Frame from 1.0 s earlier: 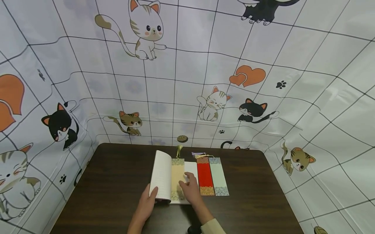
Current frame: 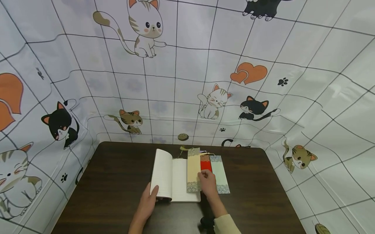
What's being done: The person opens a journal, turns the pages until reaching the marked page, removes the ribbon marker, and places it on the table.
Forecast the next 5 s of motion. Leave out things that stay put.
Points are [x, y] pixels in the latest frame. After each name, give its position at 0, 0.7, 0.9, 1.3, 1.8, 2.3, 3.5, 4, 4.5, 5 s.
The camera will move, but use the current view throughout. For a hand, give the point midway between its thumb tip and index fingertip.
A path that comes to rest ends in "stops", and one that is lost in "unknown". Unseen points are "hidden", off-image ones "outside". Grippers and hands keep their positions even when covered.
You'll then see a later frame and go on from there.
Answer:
pale yellow bookmark: [193, 170] [228, 172] [231, 172] stops
right hand: [196, 172] [232, 172] [235, 172] [237, 174] [239, 174] [229, 172] [175, 193] [179, 192] [179, 193] [184, 198]

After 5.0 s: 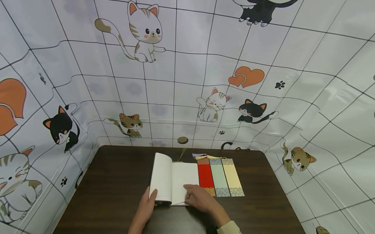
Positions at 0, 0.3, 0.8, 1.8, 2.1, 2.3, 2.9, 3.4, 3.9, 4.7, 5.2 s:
right hand: [184, 201] [185, 201] [190, 189] [169, 190] [164, 194] [163, 194] [177, 194] [180, 196] [179, 197] [171, 199] [172, 198]

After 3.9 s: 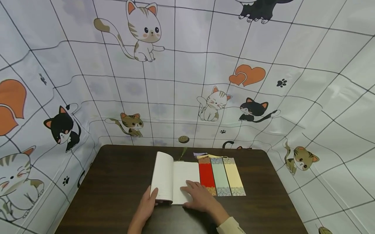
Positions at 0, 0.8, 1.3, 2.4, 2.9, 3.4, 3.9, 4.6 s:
right hand: [180, 196] [172, 198] [173, 197] [180, 200] [187, 191] [185, 176] [169, 186] [165, 189]

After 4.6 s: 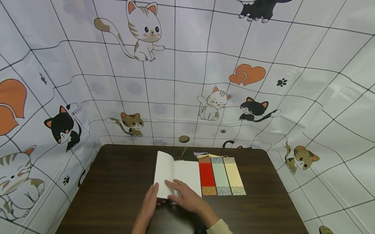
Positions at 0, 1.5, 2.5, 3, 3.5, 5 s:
right hand: [165, 188] [180, 194] [184, 198] [191, 180] [177, 180] [170, 189]

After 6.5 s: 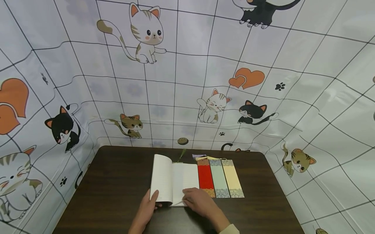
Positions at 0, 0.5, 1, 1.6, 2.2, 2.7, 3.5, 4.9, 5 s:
right hand: [181, 200] [181, 199] [181, 199] [180, 199] [171, 199] [172, 197] [177, 201] [164, 187] [163, 189]

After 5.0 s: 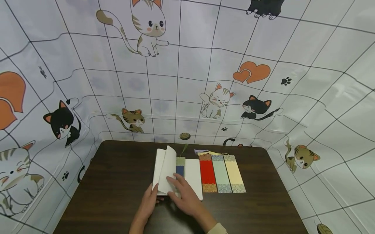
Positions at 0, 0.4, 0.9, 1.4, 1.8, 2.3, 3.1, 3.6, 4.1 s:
brown journal with white pages: [176, 176] [176, 176] [176, 177] [175, 177] [175, 177] [175, 177] [175, 177] [179, 177] [187, 176]
dark blue bookmark: [180, 172] [180, 172] [180, 172] [180, 172] [180, 175] [180, 175] [187, 169] [210, 163] [233, 164]
left hand: [157, 181] [158, 181] [157, 180] [155, 180] [154, 179] [156, 179] [156, 176] [167, 174] [184, 177]
right hand: [165, 184] [163, 186] [162, 187] [185, 177] [182, 180] [181, 183] [189, 179] [213, 172] [236, 173]

